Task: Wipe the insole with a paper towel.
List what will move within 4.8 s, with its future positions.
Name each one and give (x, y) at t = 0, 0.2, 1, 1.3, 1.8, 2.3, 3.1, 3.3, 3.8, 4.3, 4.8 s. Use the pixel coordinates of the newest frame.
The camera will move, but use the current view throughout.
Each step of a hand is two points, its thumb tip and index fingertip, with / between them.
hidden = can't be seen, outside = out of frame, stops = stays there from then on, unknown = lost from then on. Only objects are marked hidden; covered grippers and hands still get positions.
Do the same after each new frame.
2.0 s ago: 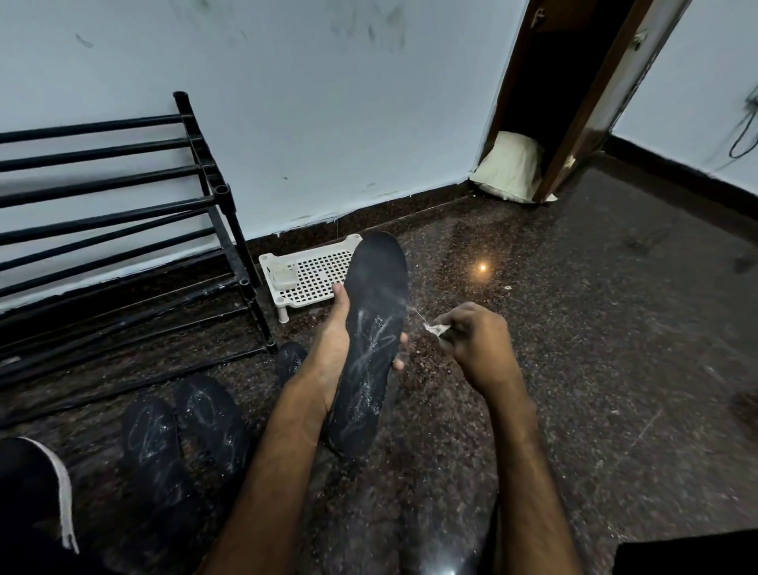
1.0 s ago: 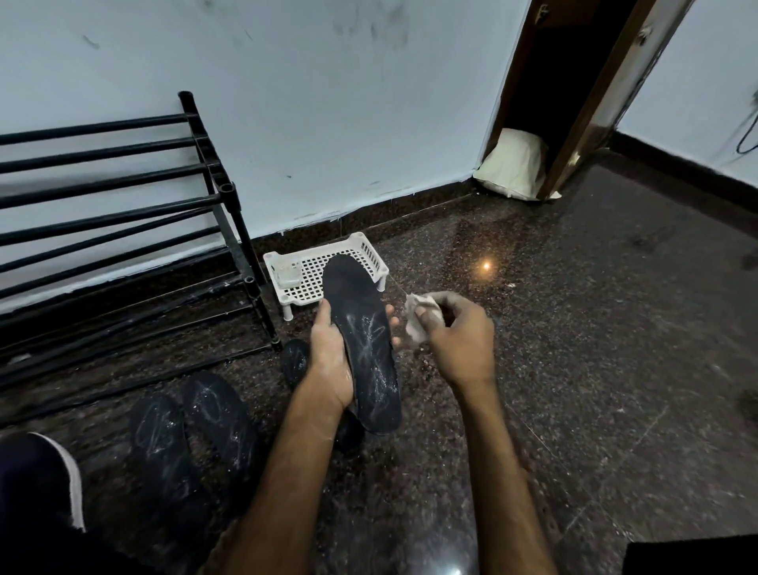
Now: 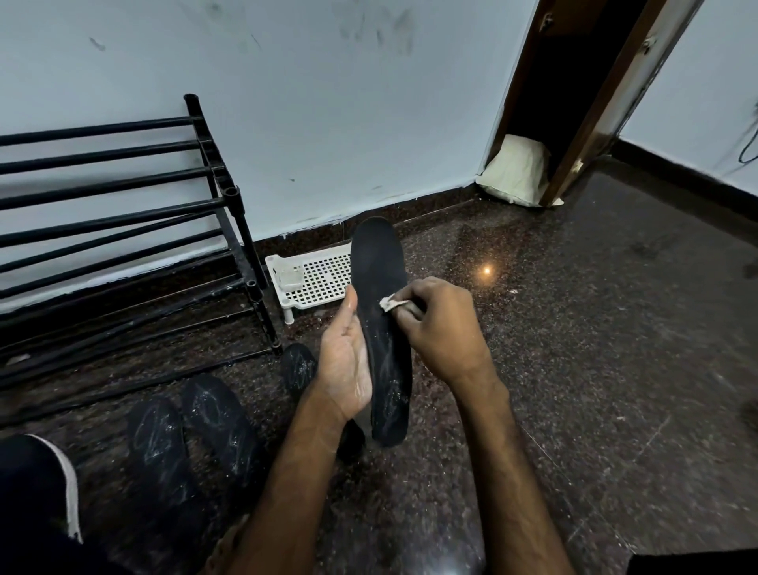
black shoe insole: (384, 330) (375, 334) (374, 327) (378, 332) (387, 331) (383, 335) (381, 333) (386, 330) (395, 345) (401, 355) (394, 347)
crumpled white paper towel: (393, 303) (364, 317) (368, 301) (386, 314) (388, 293) (408, 309) (408, 317) (415, 293) (412, 303) (418, 316) (411, 317)
left hand: (355, 291)/(401, 290) (348, 290)/(401, 293) (350, 289)/(401, 289) (353, 292)/(405, 291) (361, 288)/(416, 294) (351, 291)/(410, 302) (355, 286)/(417, 299) (357, 281)/(417, 303) (378, 295)/(433, 305) (396, 302)/(444, 341) (383, 294)/(434, 321)
right hand: (399, 307)/(392, 302) (366, 319)/(363, 314) (375, 304)/(366, 298) (393, 314)/(385, 308) (396, 298)/(388, 291) (416, 309)/(409, 305) (414, 320)/(407, 319) (425, 292)/(418, 286) (420, 302)/(412, 295) (423, 316)/(419, 311) (415, 315)/(409, 311)

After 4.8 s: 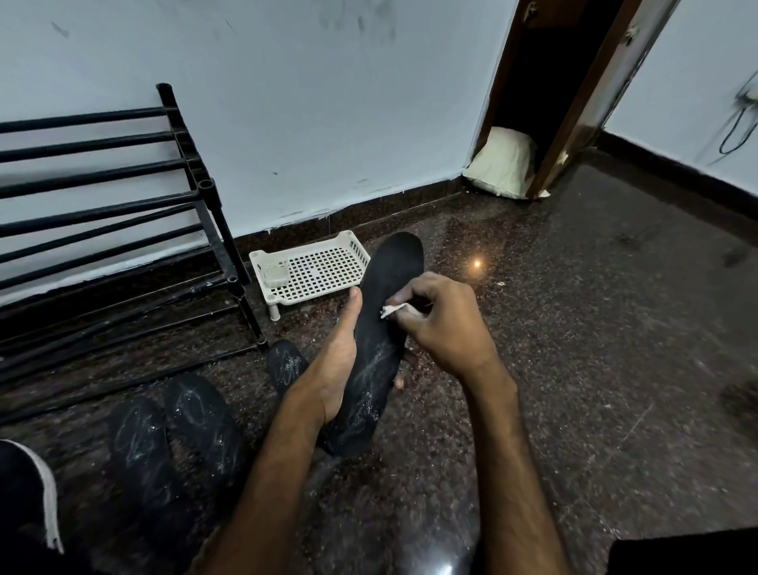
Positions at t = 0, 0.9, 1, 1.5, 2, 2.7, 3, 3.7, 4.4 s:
black shoe insole: (377, 341) (355, 350) (349, 345) (346, 335) (367, 309) (353, 293) (348, 301) (352, 295) (352, 295)
crumpled white paper towel: (394, 311) (411, 342) (403, 356) (391, 402) (440, 334) (396, 357) (382, 353) (404, 360) (389, 362)
left hand: (365, 287)/(417, 314) (332, 303)/(389, 316) (328, 304)/(381, 309) (311, 309)/(376, 309) (346, 292)/(400, 294) (333, 288)/(388, 280) (330, 295)/(383, 286) (333, 288)/(386, 279) (333, 288)/(387, 278)
right hand: (398, 308)/(392, 304) (410, 339)/(411, 337) (403, 357)/(400, 351) (385, 380)/(380, 386) (435, 341)/(439, 324) (401, 357)/(394, 347) (387, 355)/(380, 350) (404, 360)/(400, 357) (394, 360)/(388, 358)

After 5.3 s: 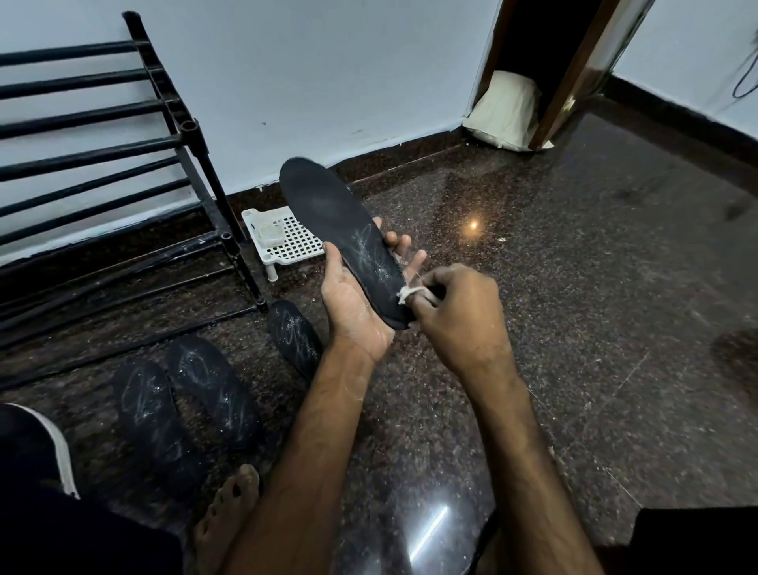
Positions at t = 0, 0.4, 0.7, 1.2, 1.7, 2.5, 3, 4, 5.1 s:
black shoe insole: (353, 241) (353, 240) (352, 247) (360, 231) (363, 233) (362, 235) (351, 233) (378, 234) (372, 247)
crumpled white paper towel: (411, 294) (427, 286) (397, 341) (415, 284) (398, 299) (410, 279) (403, 329) (418, 277) (419, 289)
left hand: (335, 236)/(388, 224) (335, 232)/(386, 225) (333, 236)/(387, 228) (347, 233)/(400, 221) (354, 239)/(407, 232) (349, 242)/(404, 227) (337, 235)/(392, 222) (371, 245)/(423, 234) (353, 239)/(409, 238)
right hand: (416, 293)/(410, 293) (414, 281)/(415, 277) (390, 346)/(390, 340) (420, 286)/(416, 283) (399, 300)/(391, 295) (409, 280)/(402, 277) (396, 341)/(394, 336) (421, 279)/(417, 269) (421, 289)/(417, 287)

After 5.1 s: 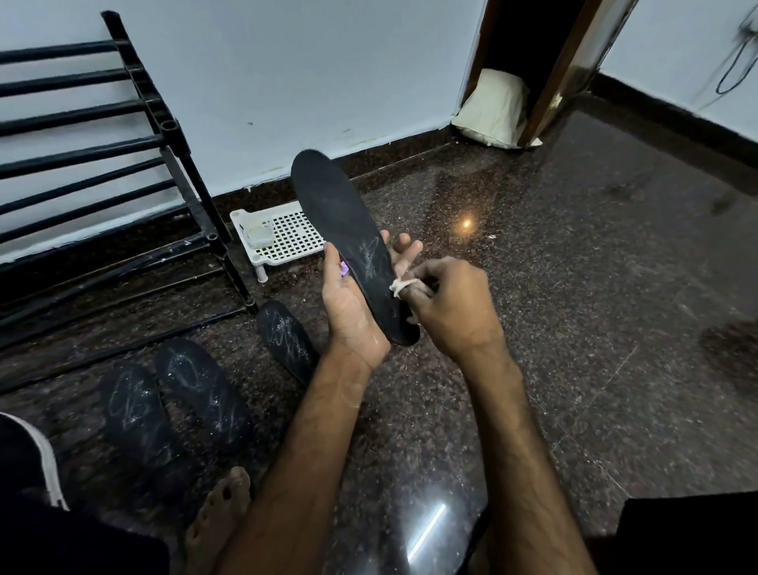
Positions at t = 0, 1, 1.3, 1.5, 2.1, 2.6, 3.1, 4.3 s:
black shoe insole: (358, 245) (347, 248) (349, 244) (355, 242) (346, 242) (349, 233) (354, 234) (372, 272)
crumpled white paper towel: (405, 287) (399, 296) (400, 283) (373, 291) (393, 307) (437, 283) (407, 307) (400, 273)
left hand: (337, 238)/(394, 236) (325, 244)/(381, 228) (328, 244)/(386, 229) (339, 243)/(399, 236) (328, 242)/(381, 224) (331, 231)/(387, 221) (332, 236)/(389, 227) (332, 239)/(398, 237)
right hand: (407, 287)/(403, 285) (399, 296)/(394, 292) (398, 283)/(396, 279) (375, 295)/(366, 287) (391, 308)/(389, 303) (436, 278)/(432, 268) (399, 299)/(398, 291) (408, 274)/(402, 269)

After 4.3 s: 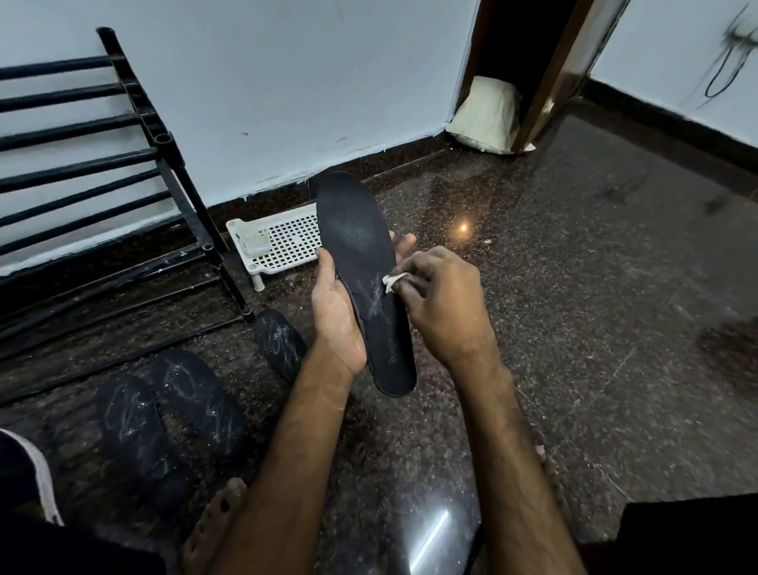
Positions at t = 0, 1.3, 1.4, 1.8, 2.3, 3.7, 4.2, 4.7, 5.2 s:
black shoe insole: (367, 280) (377, 282) (376, 285) (370, 286) (375, 286) (373, 282) (390, 289) (385, 289) (367, 296)
crumpled white paper towel: (394, 281) (396, 284) (392, 285) (373, 309) (380, 293) (437, 294) (382, 287) (427, 277) (367, 341)
left hand: (327, 248)/(392, 244) (343, 246)/(409, 244) (341, 249)/(409, 244) (335, 253)/(399, 249) (342, 251)/(409, 252) (342, 252)/(396, 249) (367, 257)/(427, 266) (357, 259)/(410, 253) (340, 264)/(392, 266)
right hand: (403, 281)/(396, 276) (406, 284)/(400, 289) (403, 285)/(396, 288) (377, 310)/(375, 311) (391, 296)/(380, 293) (438, 287)/(440, 285) (379, 276)/(377, 271) (435, 279)/(442, 254) (383, 335)/(369, 330)

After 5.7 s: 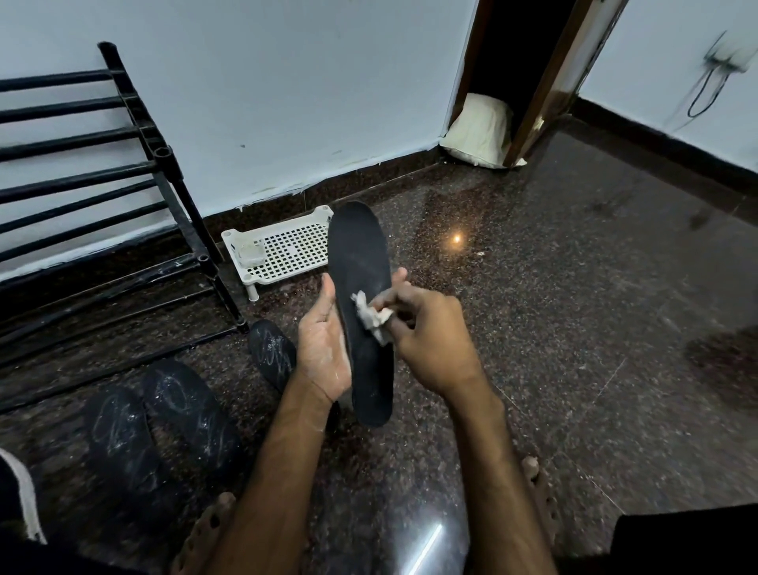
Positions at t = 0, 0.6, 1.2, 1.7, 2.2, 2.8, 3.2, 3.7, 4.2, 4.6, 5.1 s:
black shoe insole: (365, 311) (357, 305) (352, 302) (356, 300) (354, 302) (356, 302) (346, 347) (356, 358) (373, 356) (370, 346) (354, 359)
crumpled white paper towel: (372, 315) (346, 376) (337, 396) (395, 291) (408, 305) (363, 341) (430, 372) (422, 410) (402, 339) (410, 348) (403, 358)
left hand: (340, 273)/(388, 276) (330, 272)/(384, 271) (327, 272)/(375, 273) (328, 270)/(379, 271) (329, 270)/(380, 272) (327, 273)/(379, 273) (311, 318)/(350, 311) (327, 341)/(351, 335) (351, 339)/(376, 340) (349, 330)/(361, 330) (331, 350)/(340, 345)
right hand: (389, 322)/(373, 312) (368, 364)/(354, 351) (360, 379)/(346, 367) (410, 299)/(395, 287) (417, 308)/(407, 299) (371, 342)/(362, 335) (446, 374)/(426, 358) (429, 410)/(420, 401) (408, 332)/(407, 326) (413, 343)/(416, 336) (406, 355)/(407, 346)

